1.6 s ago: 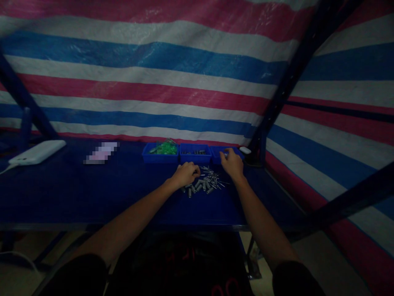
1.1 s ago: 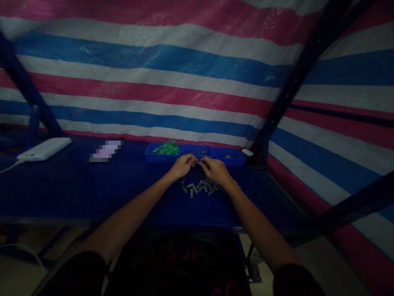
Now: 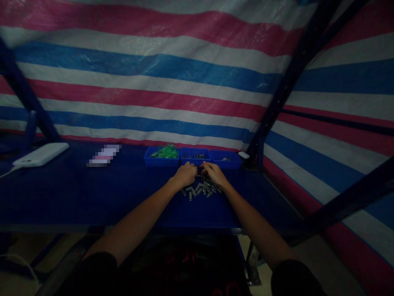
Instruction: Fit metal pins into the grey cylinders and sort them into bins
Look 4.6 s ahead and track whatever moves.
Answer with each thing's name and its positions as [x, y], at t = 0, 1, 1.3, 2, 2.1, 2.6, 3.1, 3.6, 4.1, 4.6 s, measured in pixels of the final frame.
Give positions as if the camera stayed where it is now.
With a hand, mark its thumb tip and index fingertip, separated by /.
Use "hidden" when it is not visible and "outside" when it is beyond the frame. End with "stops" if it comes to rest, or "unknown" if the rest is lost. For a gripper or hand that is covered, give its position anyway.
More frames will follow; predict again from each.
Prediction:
thin metal pin: hidden hidden [202, 175] [199, 165] [205, 157] hidden hidden hidden hidden hidden
thin metal pin: hidden hidden hidden hidden hidden hidden hidden [197, 168] [222, 150] hidden
left hand: [195, 174]/[195, 175] [198, 160]/[198, 160] [198, 167]/[202, 165] [196, 161]/[195, 167] [199, 166]/[198, 170] [194, 167]/[194, 172] [203, 180]/[201, 178] [194, 164]/[195, 168] [202, 174]/[203, 172] [201, 179]/[202, 176]
right hand: [203, 162]/[199, 168] [206, 161]/[207, 169] [224, 152]/[221, 157] [203, 165]/[202, 166] [212, 158]/[211, 161] [203, 165]/[203, 163] [224, 151]/[229, 153] [200, 169]/[200, 169] [223, 154]/[226, 156] [205, 163]/[206, 166]

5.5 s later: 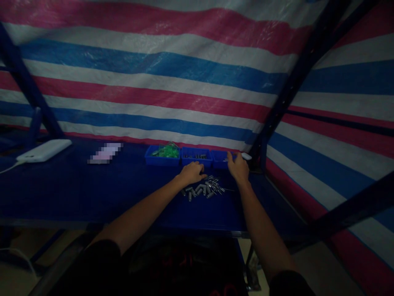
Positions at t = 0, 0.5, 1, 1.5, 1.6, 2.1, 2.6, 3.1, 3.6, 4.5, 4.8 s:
left hand: [206, 177]/[202, 173] [199, 172]/[198, 172] [199, 161]/[198, 168] [208, 180]/[207, 176] [205, 176]/[205, 176] [199, 163]/[197, 170] [212, 179]/[209, 177] [197, 173]/[197, 174] [193, 167]/[194, 166] [194, 164]/[192, 171] [191, 176]/[193, 177]
right hand: [228, 153]/[232, 155] [214, 158]/[214, 161] [202, 167]/[201, 168] [224, 155]/[225, 159] [218, 157]/[218, 161] [203, 169]/[202, 167] [228, 157]/[233, 152] [202, 168]/[202, 174] [197, 168]/[194, 169] [209, 158]/[208, 160] [217, 160]/[220, 155]

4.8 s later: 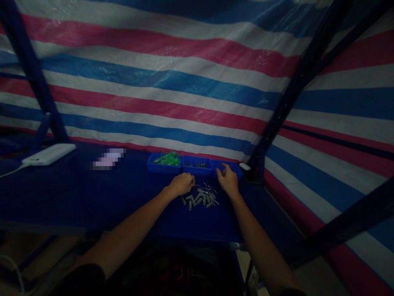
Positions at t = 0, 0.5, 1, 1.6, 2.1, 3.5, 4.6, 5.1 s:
thin metal pin: [197, 186] [200, 176] hidden hidden hidden hidden hidden hidden
small grey cylinder: hidden hidden hidden hidden hidden hidden [188, 188] [198, 160]
left hand: [192, 184]/[193, 186] [197, 174]/[200, 172] [177, 193]/[182, 191] [193, 171]/[191, 182] [187, 187]/[187, 187] [185, 176]/[183, 183] [189, 187]/[188, 186] [192, 174]/[191, 178]
right hand: [218, 169]/[221, 165] [201, 178]/[201, 178] [238, 164]/[238, 168] [194, 182]/[192, 179] [206, 167]/[207, 163] [189, 174]/[189, 171] [196, 168]/[195, 166] [198, 162]/[198, 161]

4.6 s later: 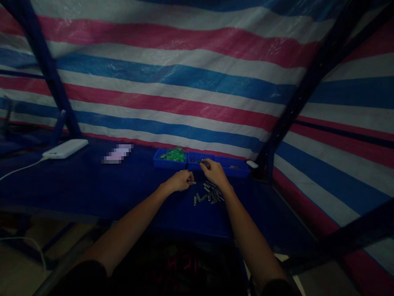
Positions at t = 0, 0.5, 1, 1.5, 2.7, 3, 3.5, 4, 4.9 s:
small grey cylinder: [193, 183] [203, 155] hidden hidden hidden hidden hidden hidden hidden
small grey cylinder: hidden hidden [199, 197] [192, 172] hidden hidden hidden hidden hidden
small grey cylinder: hidden hidden hidden hidden [201, 186] [191, 164] hidden hidden hidden
small grey cylinder: hidden hidden hidden hidden hidden hidden hidden [194, 170] [201, 156]
left hand: [193, 183]/[193, 182] [197, 170]/[196, 174] [196, 194]/[200, 192] [191, 170]/[189, 177] [198, 184]/[198, 186] [188, 159]/[188, 169] [203, 191]/[208, 189] [192, 172]/[193, 174] [196, 169]/[198, 174]
right hand: [201, 164]/[200, 162] [203, 157]/[203, 157] [218, 155]/[219, 154] [194, 165]/[193, 164] [201, 161]/[201, 161] [192, 167]/[192, 165] [210, 161]/[212, 158] [195, 173]/[193, 169] [203, 159]/[201, 156]

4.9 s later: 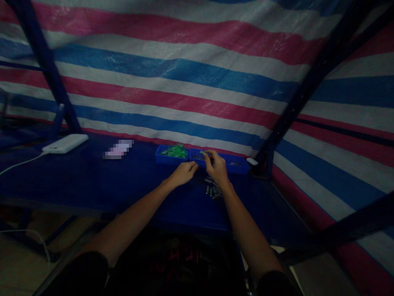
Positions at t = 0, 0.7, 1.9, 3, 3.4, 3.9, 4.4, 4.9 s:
small grey cylinder: hidden hidden hidden [195, 166] [209, 156] hidden hidden hidden
small grey cylinder: hidden hidden hidden hidden hidden [207, 179] [209, 153] hidden
left hand: [198, 166]/[199, 171] [193, 156]/[194, 168] [201, 173]/[204, 171] [192, 162]/[195, 161] [203, 171]/[206, 163] [204, 178]/[203, 181] [201, 176]/[205, 176] [208, 179]/[207, 179]
right hand: [205, 156]/[203, 153] [195, 166]/[194, 163] [208, 155]/[206, 153] [197, 167]/[195, 166] [211, 155]/[210, 155] [204, 160]/[203, 161] [210, 155]/[209, 153] [209, 157]/[207, 160]

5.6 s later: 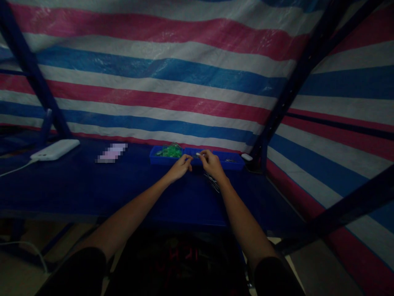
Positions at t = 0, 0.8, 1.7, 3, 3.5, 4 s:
thin metal pin: hidden hidden hidden [190, 166] [204, 158] hidden
left hand: [191, 160]/[193, 160] [190, 180]/[193, 173] [181, 172]/[189, 163] [187, 165]/[185, 171] [180, 175]/[181, 177] [188, 163]/[185, 171]
right hand: [199, 155]/[198, 155] [202, 164]/[201, 165] [194, 173]/[191, 174] [194, 164]/[193, 169] [207, 160]/[210, 154] [191, 168]/[190, 169]

